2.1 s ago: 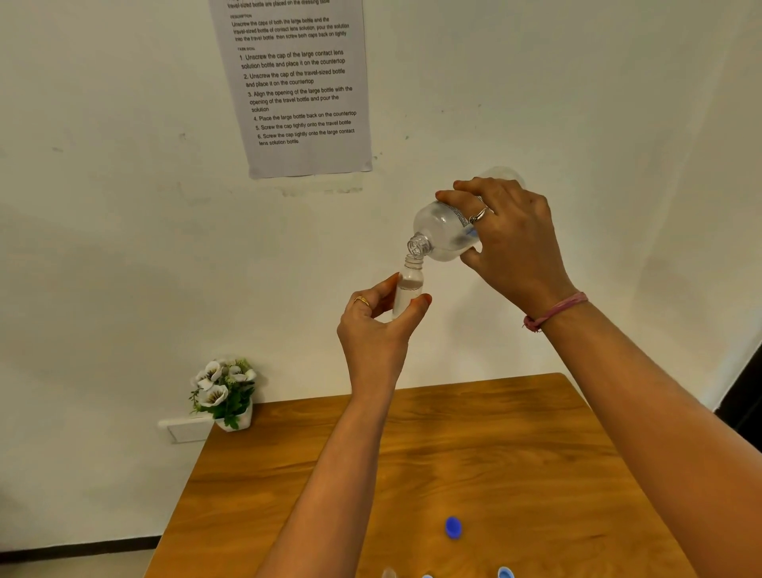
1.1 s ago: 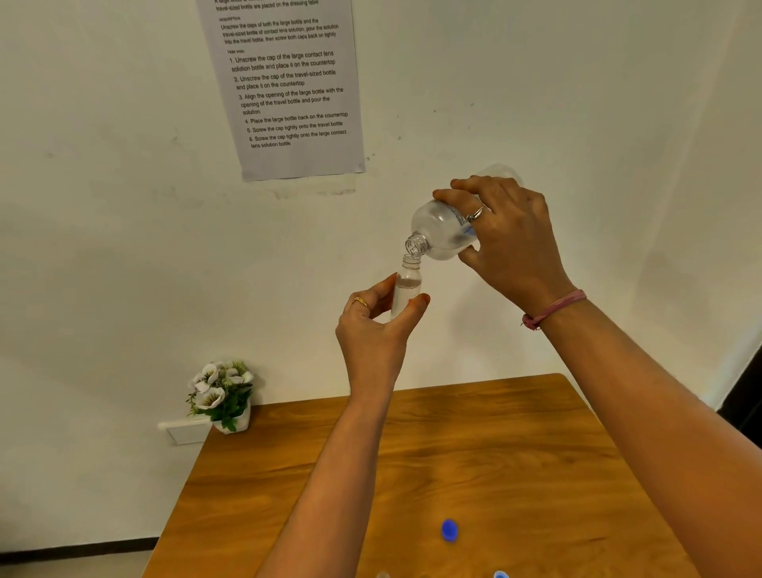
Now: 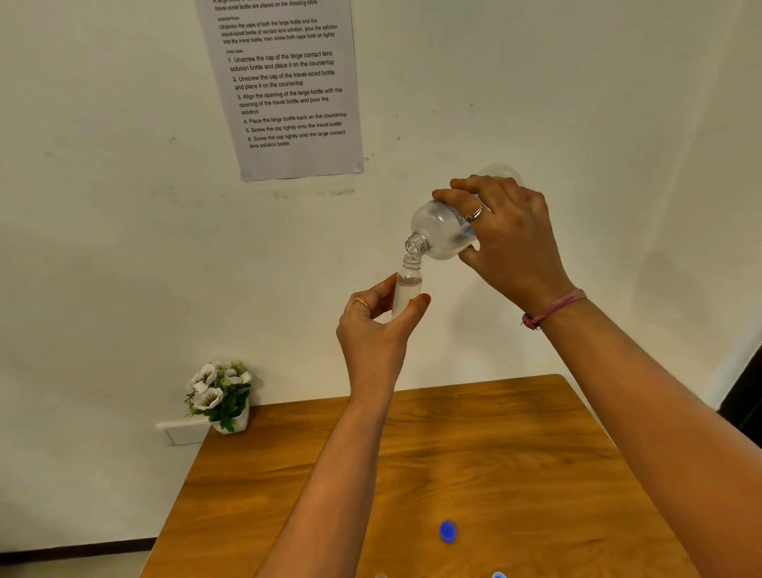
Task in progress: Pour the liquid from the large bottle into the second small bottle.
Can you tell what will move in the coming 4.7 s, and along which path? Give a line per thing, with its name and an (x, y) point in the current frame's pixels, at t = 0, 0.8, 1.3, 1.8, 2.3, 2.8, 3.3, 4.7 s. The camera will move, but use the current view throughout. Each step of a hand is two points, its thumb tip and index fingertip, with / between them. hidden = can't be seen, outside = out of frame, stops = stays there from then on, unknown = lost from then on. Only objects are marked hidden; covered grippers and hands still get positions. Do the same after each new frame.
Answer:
large clear solution bottle: (462, 214) (467, 215) (472, 214) (477, 213) stops
small clear travel bottle: (407, 288) (412, 289) (417, 289) (421, 289) (424, 288) stops
left hand: (424, 290)/(397, 272) (428, 292)/(402, 272) (434, 292)/(406, 271) (439, 290)/(411, 271) (442, 289)/(414, 270) stops
right hand: (458, 236)/(446, 190) (462, 237)/(451, 191) (467, 236)/(458, 190) (470, 236)/(461, 190) stops

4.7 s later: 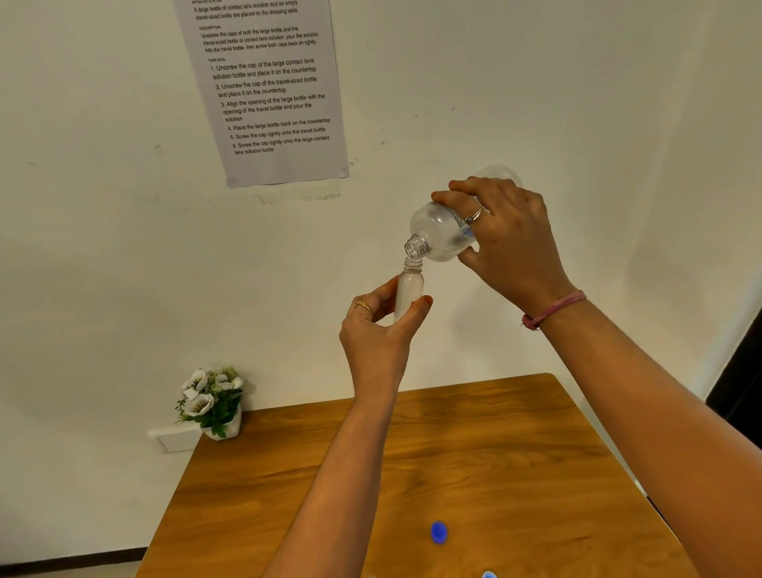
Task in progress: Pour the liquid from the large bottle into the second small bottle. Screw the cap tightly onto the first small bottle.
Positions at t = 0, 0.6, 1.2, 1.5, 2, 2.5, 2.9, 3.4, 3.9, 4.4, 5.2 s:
large clear solution bottle: (461, 217) (462, 217) (461, 232) (461, 250) (459, 339) (462, 411) (472, 444) (463, 465) (395, 493) (382, 516) (383, 517)
small clear travel bottle: (410, 292) (410, 291) (411, 293) (411, 303) (422, 396) (451, 526) (455, 570) (453, 576) stops
left hand: (426, 293)/(400, 274) (427, 292)/(400, 274) (429, 296)/(402, 280) (427, 306)/(401, 291) (439, 406)/(414, 386) (469, 539)/(444, 517) outside/(441, 557) outside/(435, 558) outside/(399, 575) outside/(330, 572) outside/(361, 557)
right hand: (455, 237)/(445, 193) (457, 236)/(445, 193) (456, 254)/(447, 204) (450, 274)/(453, 220) (448, 357)/(463, 309) (453, 432)/(461, 382) (464, 466)/(471, 415) (456, 487)/(461, 433) (391, 523)/(394, 470) (378, 546)/(385, 486) outside/(414, 560)

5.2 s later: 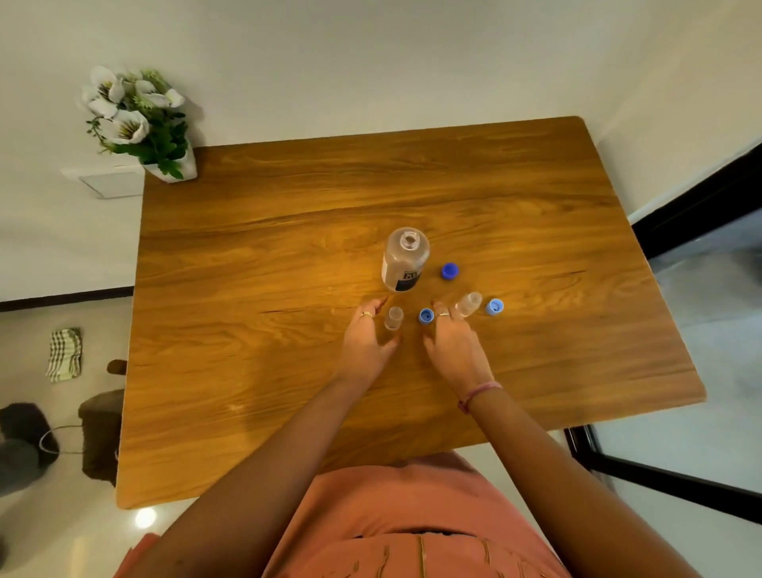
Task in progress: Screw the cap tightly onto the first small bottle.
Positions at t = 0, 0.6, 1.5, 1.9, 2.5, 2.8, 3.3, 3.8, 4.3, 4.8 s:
small clear travel bottle: (394, 318) (394, 318) (440, 230) (478, 154) outside outside outside outside outside outside
light blue screw cap: (426, 316) (424, 317) (497, 216) (546, 111) outside outside hidden hidden hidden outside
left hand: (400, 333)/(381, 294) (400, 328)/(390, 304) (457, 244)/(428, 215) (502, 171)/(461, 132) outside outside outside outside outside outside
right hand: (425, 328)/(435, 295) (424, 320)/(425, 301) (487, 229)/(497, 199) (532, 134)/(554, 80) outside outside unknown

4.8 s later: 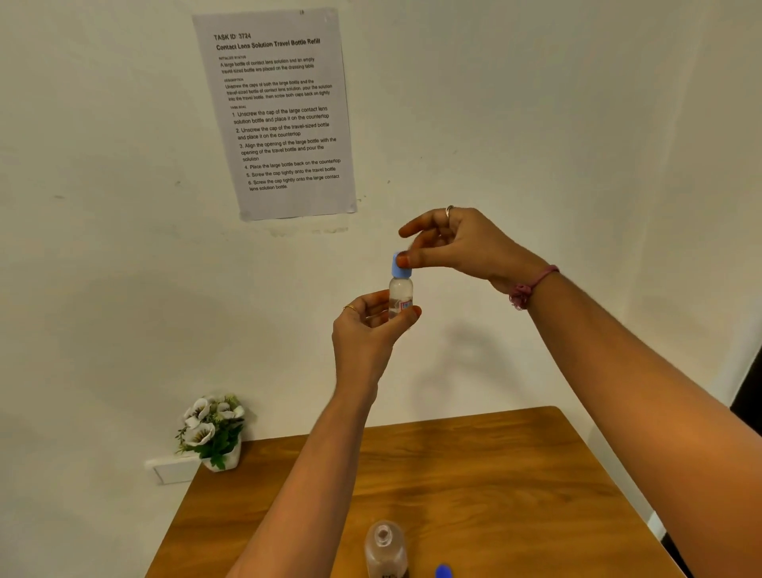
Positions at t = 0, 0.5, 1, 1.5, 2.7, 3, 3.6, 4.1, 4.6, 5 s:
small clear travel bottle: (400, 294) (397, 292) (398, 293) (400, 295) (409, 304) (410, 307) (410, 308) (411, 310) (411, 312) (408, 318)
light blue screw cap: (401, 265) (397, 262) (398, 265) (400, 268) (410, 276) (410, 279) (409, 282) (411, 284) (412, 286) (407, 292)
left hand: (415, 305)/(389, 289) (413, 303)/(387, 288) (413, 306)/(387, 291) (414, 306)/(388, 292) (423, 315)/(397, 300) (425, 317)/(399, 302) (423, 321)/(401, 306) (424, 323)/(403, 306) (421, 325)/(404, 305) (420, 328)/(399, 312)
right hand: (400, 253)/(399, 231) (402, 261)/(407, 239) (400, 264)/(398, 240) (406, 264)/(397, 247) (410, 281)/(408, 259) (413, 284)/(403, 261) (403, 294)/(401, 265) (416, 280)/(393, 268) (411, 284)/(396, 271) (406, 292)/(395, 278)

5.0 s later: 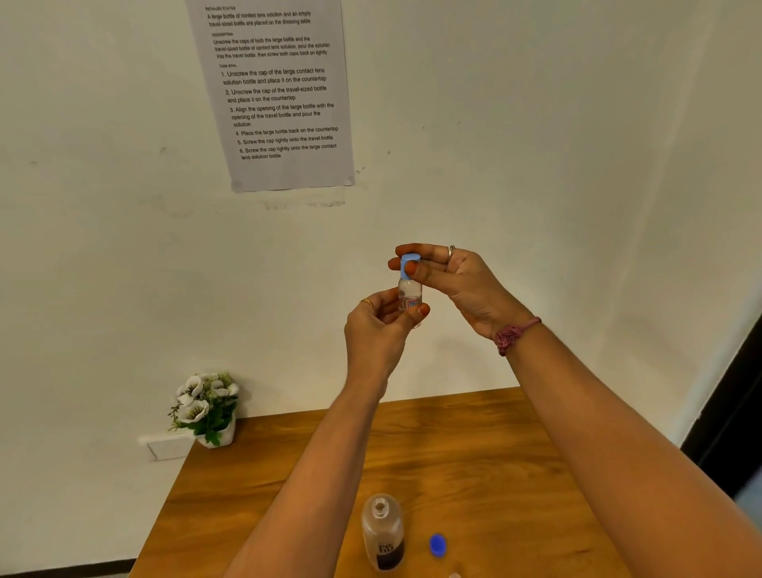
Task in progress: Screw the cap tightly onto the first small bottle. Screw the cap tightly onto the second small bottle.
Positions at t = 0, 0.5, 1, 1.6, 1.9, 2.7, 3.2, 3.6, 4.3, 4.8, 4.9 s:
small clear travel bottle: (455, 576) (455, 576) (455, 576) (455, 576) (455, 576) (455, 576) (455, 576) (455, 576) outside (451, 544) (449, 528)
small clear travel bottle: (410, 293) (405, 302) (394, 398) (399, 558) outside stops
light blue screw cap: (410, 266) (405, 275) (395, 377) (398, 538) outside outside outside stops
light blue screw cap: hidden outside outside outside outside outside outside outside outside (486, 520) (482, 502)
left hand: (422, 303)/(399, 287) (419, 315)/(396, 297) (410, 409)/(390, 385) outside/(393, 544) outside outside outside outside/(434, 561) outside/(445, 577) (461, 555)/(443, 532) (460, 538)/(441, 516)
right hand: (409, 266)/(397, 251) (403, 277)/(392, 257) (451, 364)/(447, 349) (485, 501)/(481, 485) (505, 549)/(501, 532) outside/(499, 570) outside/(496, 566) outside/(486, 569) outside (483, 538)/(485, 513) (479, 521)/(481, 494)

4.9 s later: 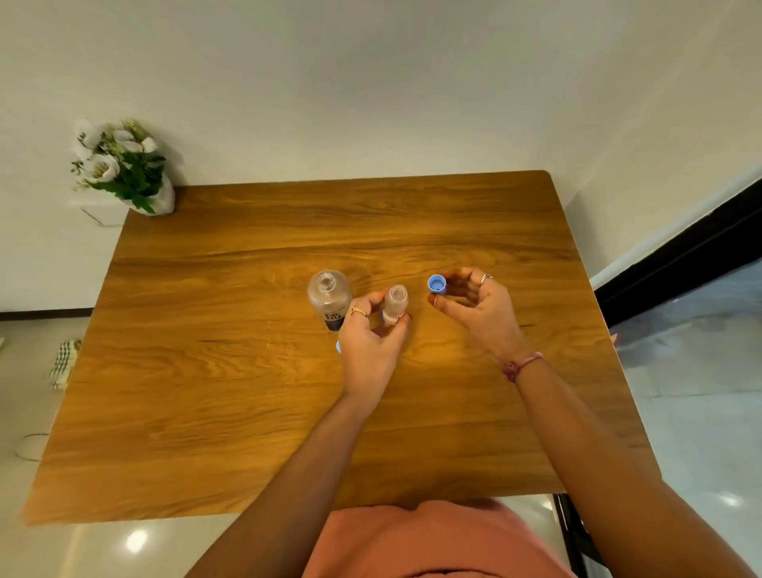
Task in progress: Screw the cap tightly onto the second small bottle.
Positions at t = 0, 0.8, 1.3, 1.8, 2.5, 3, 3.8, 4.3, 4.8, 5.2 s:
small clear travel bottle: (394, 305) (359, 91) outside outside outside outside outside outside outside outside
light blue screw cap: (437, 284) (416, 52) outside outside outside outside outside outside outside outside
left hand: (406, 314)/(389, 294) (379, 123)/(353, 80) outside outside outside outside outside outside outside outside
right hand: (429, 300)/(438, 276) (421, 69)/(419, 8) outside outside outside outside outside outside outside outside

